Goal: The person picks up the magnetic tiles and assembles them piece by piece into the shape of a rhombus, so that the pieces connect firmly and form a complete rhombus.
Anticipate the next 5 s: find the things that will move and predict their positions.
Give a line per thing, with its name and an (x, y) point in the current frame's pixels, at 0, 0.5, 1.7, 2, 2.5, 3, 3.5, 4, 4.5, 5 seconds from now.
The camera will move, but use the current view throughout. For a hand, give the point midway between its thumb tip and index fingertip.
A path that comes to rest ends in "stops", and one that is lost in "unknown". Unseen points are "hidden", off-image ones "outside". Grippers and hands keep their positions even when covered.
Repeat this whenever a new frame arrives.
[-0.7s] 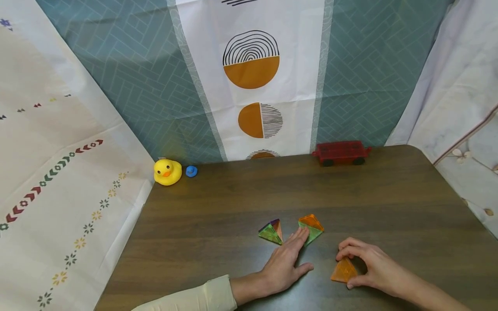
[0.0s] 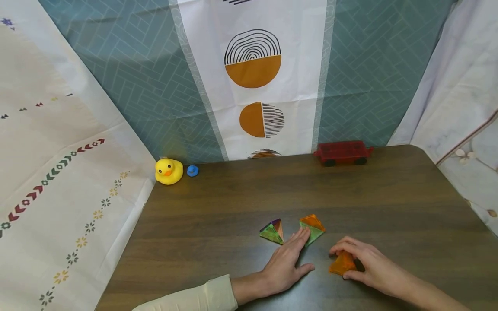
orange triangular magnetic tile: (342, 264) (338, 258) (318, 238) stops
right hand: (333, 267) (332, 256) (321, 240) (319, 241) (317, 241) (315, 240) (316, 238) stops

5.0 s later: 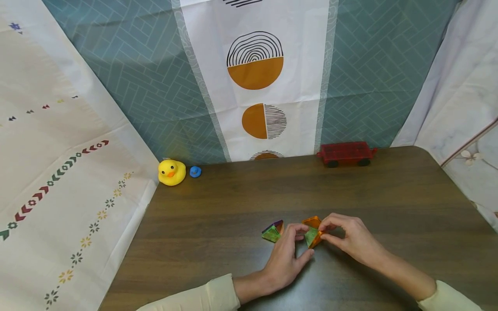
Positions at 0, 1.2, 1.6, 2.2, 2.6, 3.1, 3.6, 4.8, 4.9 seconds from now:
left hand: (310, 241) (313, 245) (313, 243) (313, 242) (314, 241) (315, 242) (315, 241) (302, 239) (298, 235)
right hand: (318, 236) (315, 224) (312, 226) (308, 228) (308, 229) (308, 228) (308, 229) (314, 230) (314, 231)

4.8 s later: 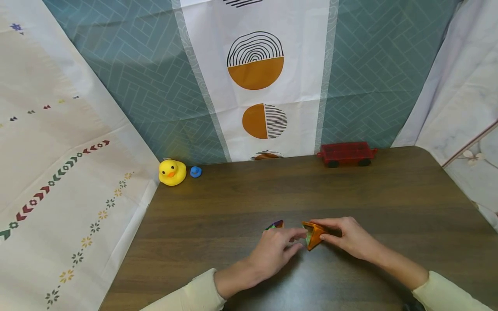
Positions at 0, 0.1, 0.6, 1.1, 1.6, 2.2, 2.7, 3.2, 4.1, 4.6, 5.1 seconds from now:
orange triangular magnetic tile: (316, 237) (316, 237) (315, 237) (315, 236) (313, 236) (309, 236) (309, 236) (309, 236) (306, 235) (303, 235) (302, 235)
green, purple and red magnetic tile pyramid: (276, 225) (276, 225) (276, 225) (277, 233) (282, 234) (290, 234) stops
left hand: (302, 239) (298, 236) (275, 224) (275, 231) (281, 233) (288, 233) stops
right hand: (314, 231) (315, 231) (318, 231) (318, 232) (316, 231) (312, 231) (309, 232) (308, 232) (305, 231) (302, 230) (297, 232)

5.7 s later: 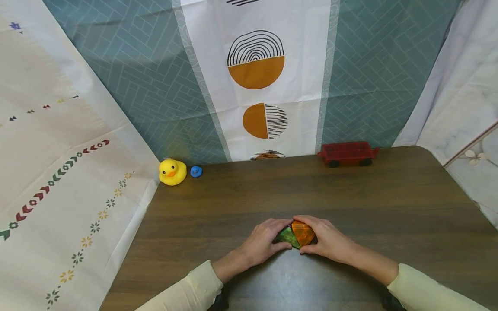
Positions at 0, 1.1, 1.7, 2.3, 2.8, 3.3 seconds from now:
left hand: (291, 233) (291, 233) (291, 234) (291, 234) (277, 235) (277, 237)
right hand: (294, 234) (294, 234) (295, 235) (296, 234) (308, 230) (314, 231)

